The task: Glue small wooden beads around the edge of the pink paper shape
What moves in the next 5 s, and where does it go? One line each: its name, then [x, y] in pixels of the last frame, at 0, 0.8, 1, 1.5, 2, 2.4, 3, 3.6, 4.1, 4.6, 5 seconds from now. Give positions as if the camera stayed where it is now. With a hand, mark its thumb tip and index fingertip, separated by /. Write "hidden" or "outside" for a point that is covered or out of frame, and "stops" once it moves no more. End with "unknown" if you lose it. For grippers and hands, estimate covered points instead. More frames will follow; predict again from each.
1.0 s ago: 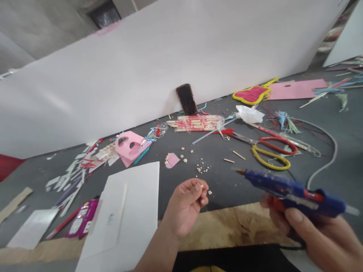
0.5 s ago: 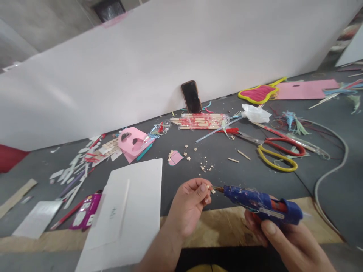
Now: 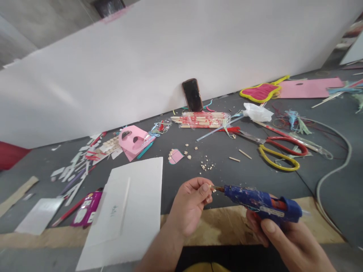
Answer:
blue hot glue gun: [262, 204] [262, 205] [279, 187] [259, 167] [264, 170] stops
small cluster of wooden beads: [215, 190] [215, 190] [215, 190] [215, 190] [217, 192] [218, 193] [217, 198] [217, 191] [219, 192] stops
tiny wooden bead: [212, 187] [210, 187] [205, 184] [195, 189] [197, 192] [204, 195] [209, 198] [205, 196] [203, 197] [204, 198] [206, 198]
left hand: [211, 183]/[213, 187] [209, 182]/[211, 186] [204, 181]/[205, 186] [194, 185]/[195, 190] [195, 189]/[197, 193] [203, 191]/[205, 196] [208, 194]/[209, 199] [205, 193]/[206, 197] [203, 193]/[204, 197] [204, 195]/[206, 199] [206, 195]/[207, 200]
right hand: [259, 218]/[253, 228] [259, 220]/[254, 227] [268, 195]/[264, 180] [258, 178]/[255, 164] [219, 188]/[218, 190] [219, 193]/[216, 192] [221, 199]/[216, 196] [221, 192]/[217, 192] [225, 193]/[222, 190] [225, 189]/[218, 191] [222, 191]/[222, 192]

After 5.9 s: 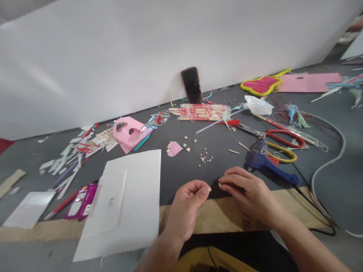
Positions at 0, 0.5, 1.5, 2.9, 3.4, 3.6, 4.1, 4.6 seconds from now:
small cluster of wooden beads: [220, 185] [217, 192] [215, 194] [214, 194] [215, 194] [214, 192] [215, 194] [215, 195]
left hand: [210, 186]/[210, 190] [213, 188]/[213, 194] [213, 189]/[212, 196] [215, 191]/[215, 199] [214, 191]/[215, 199] [213, 191]/[214, 195] [214, 191]/[214, 199] [215, 192]/[214, 200]
right hand: [224, 184]/[219, 184] [223, 191]/[215, 191] [221, 193]/[214, 191] [222, 193]/[214, 192] [221, 195]/[213, 192] [221, 194]/[215, 188] [221, 195]/[213, 194] [221, 196]/[213, 195]

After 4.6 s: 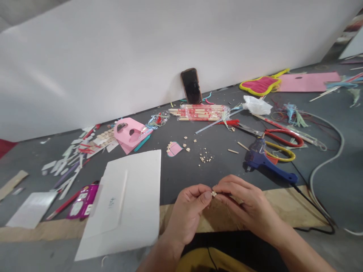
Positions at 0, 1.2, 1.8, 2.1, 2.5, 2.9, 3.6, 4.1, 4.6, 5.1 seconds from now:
blue hot glue gun: [264, 161] [264, 161] [264, 161] [264, 161] [264, 161] [264, 161] [268, 155] [269, 158] stops
small cluster of wooden beads: [214, 194] [214, 194] [216, 178] stops
left hand: [214, 191]/[213, 199] [214, 191]/[214, 200] [197, 186]/[199, 185] [199, 186]/[199, 184] [196, 180]/[198, 178] [198, 168]/[201, 162] [199, 160]/[202, 159] [202, 157]/[206, 157] [210, 157]/[210, 162] [200, 160]/[201, 162]
right hand: [220, 194]/[212, 194] [220, 195]/[213, 195] [219, 178]/[216, 178] [221, 179]/[218, 177] [233, 186]/[228, 179] [273, 173]/[273, 162] [274, 168]/[269, 156] [271, 172]/[266, 172] [269, 172]/[263, 171] [267, 172]/[263, 170]

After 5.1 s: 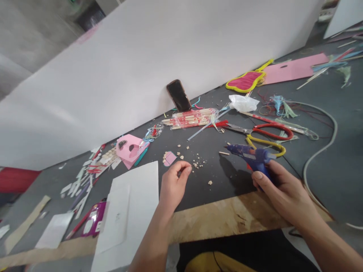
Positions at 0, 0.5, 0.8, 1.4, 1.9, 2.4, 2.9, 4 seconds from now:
blue hot glue gun: [254, 156] [251, 158] [252, 158] [237, 187] [237, 185] [245, 176] [244, 176] [240, 183]
tiny wooden bead: hidden [184, 178] [185, 181] [189, 183] [192, 182] hidden hidden hidden
left hand: [189, 167]/[191, 168] [184, 176]/[184, 177] [184, 179]/[184, 180] [188, 179]/[189, 182] [191, 183]/[189, 183] [182, 178]/[185, 174] [189, 170]/[193, 171] [192, 175]/[195, 178]
right hand: [251, 171]/[251, 168] [248, 173]/[252, 173] [249, 174]/[254, 176] [236, 201]/[240, 208] [236, 199]/[246, 215] [240, 188]/[249, 207] [242, 189]/[245, 202] [237, 197]/[248, 215]

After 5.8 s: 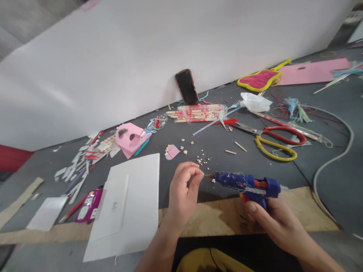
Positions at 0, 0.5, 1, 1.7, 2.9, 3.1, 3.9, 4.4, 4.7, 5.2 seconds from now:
blue hot glue gun: [248, 186] [249, 185] [248, 185] [254, 155] [250, 160] stops
small cluster of wooden beads: [213, 181] [213, 181] [213, 181] [213, 181] [208, 184] [207, 185] [206, 193] stops
tiny wooden bead: [203, 175] [203, 175] [203, 175] [202, 186] [195, 187] [197, 187] hidden hidden hidden hidden
left hand: [199, 172]/[201, 176] [199, 172]/[201, 176] [199, 173]/[201, 176] [197, 184]/[200, 188] [188, 186]/[193, 188] [191, 187]/[195, 189] [198, 191]/[202, 192] stops
right hand: [245, 201]/[255, 220] [246, 200]/[254, 220] [244, 200]/[255, 220] [256, 166]/[259, 151] [213, 180]/[214, 180] [209, 185]/[208, 184] [208, 194]/[206, 193] stops

